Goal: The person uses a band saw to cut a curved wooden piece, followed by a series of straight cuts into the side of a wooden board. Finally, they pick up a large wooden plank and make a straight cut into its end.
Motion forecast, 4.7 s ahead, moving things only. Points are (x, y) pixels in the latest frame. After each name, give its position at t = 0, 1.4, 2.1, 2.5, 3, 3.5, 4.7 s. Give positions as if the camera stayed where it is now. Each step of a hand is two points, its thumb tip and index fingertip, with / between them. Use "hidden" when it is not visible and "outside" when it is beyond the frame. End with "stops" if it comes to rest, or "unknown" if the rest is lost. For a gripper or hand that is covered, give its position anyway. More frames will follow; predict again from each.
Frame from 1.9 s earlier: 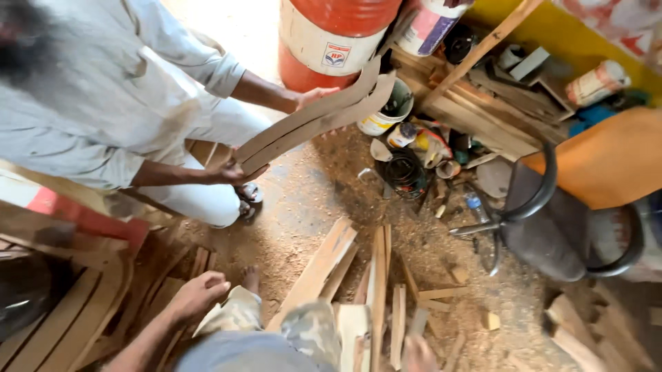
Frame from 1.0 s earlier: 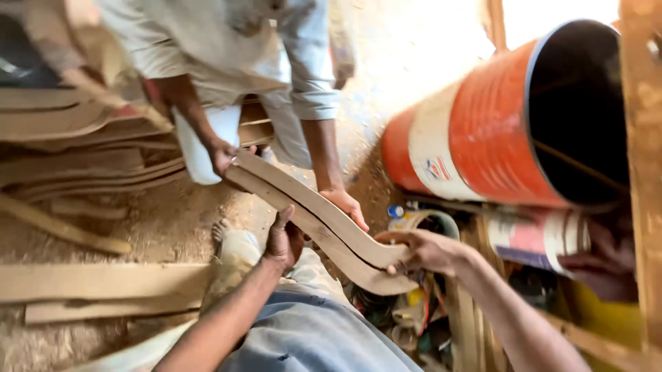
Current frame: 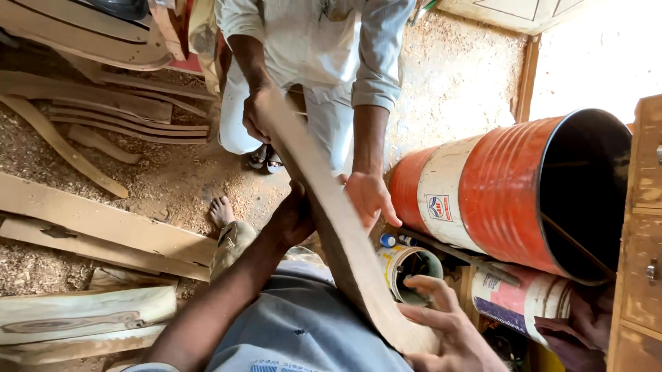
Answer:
pair of curved wooden pieces: (336, 225) (282, 226) (334, 198) (340, 152) (339, 155) (339, 176) (340, 165)
left hand: (294, 182)/(329, 175) (293, 203)/(302, 202) (307, 186)/(333, 170) (320, 166)/(340, 149) (321, 162)/(341, 144) (313, 171)/(329, 141) (322, 171)/(311, 161)
right hand: (411, 361)/(405, 309) (407, 340)/(430, 330) (387, 315)/(468, 237) (352, 193)/(376, 127) (353, 183)/(372, 127) (402, 254)/(425, 196) (384, 232)/(400, 180)

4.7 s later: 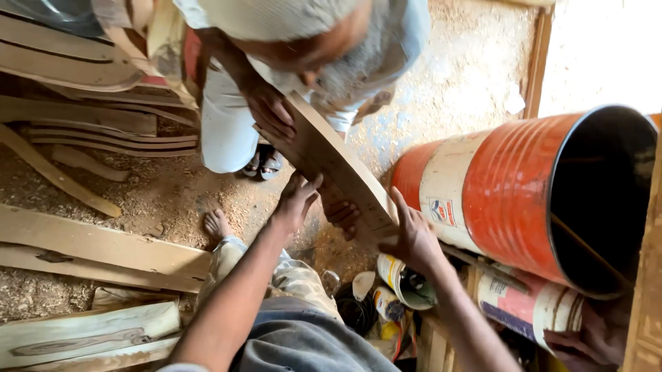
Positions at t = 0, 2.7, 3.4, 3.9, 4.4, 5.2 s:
pair of curved wooden pieces: (336, 170) hidden hidden hidden (399, 357) hidden
large pale wooden plank with dark grain streak: hidden (204, 347) (221, 319) outside outside outside
left hand: (316, 182)/(306, 168) outside/(2, 300) (118, 262)/(128, 257) unknown
right hand: (383, 244)/(397, 190) (5, 357)/(11, 351) (107, 332)/(102, 329) unknown

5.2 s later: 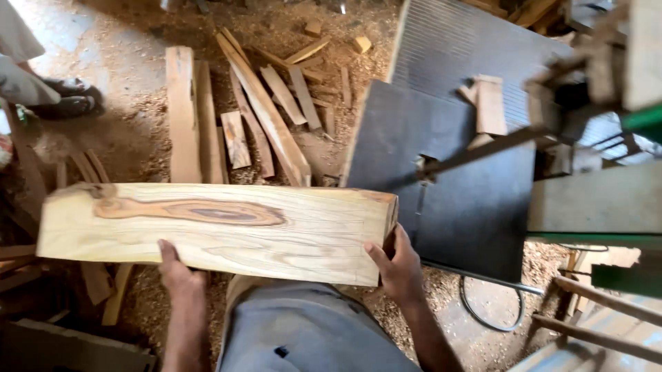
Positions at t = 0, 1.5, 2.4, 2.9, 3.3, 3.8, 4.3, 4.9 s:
large pale wooden plank with dark grain streak: (219, 232) (217, 187) (218, 176) (216, 168) (222, 167) (223, 171) (260, 171) (220, 163)
left hand: (159, 244)/(170, 235) (193, 208)/(171, 221) (195, 197)/(173, 216) (195, 189)/(185, 190) (198, 188)/(196, 185) (200, 188)/(204, 186) (208, 170)/(197, 170) (195, 186)/(201, 179)
right hand: (365, 243)/(380, 225) (405, 263)/(425, 237) (405, 251)/(424, 229) (402, 245)/(421, 223) (407, 241)/(425, 221) (407, 238)/(424, 218) unknown

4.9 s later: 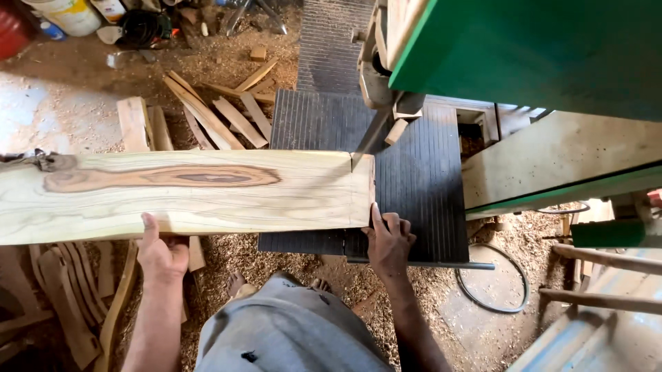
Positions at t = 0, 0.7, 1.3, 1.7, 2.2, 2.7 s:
large pale wooden plank with dark grain streak: (176, 193) (178, 184) (179, 181) (180, 175) stops
left hand: (143, 214)/(154, 209) (147, 204)/(142, 219) (147, 199)/(155, 198) (151, 192)/(154, 195) (154, 189)/(145, 205) (154, 190)/(149, 205)
right hand: (364, 228)/(376, 208) (364, 220)/(375, 201) (366, 214)/(377, 195) (366, 211)/(378, 192) (366, 208)/(377, 188) (367, 204)/(377, 184)

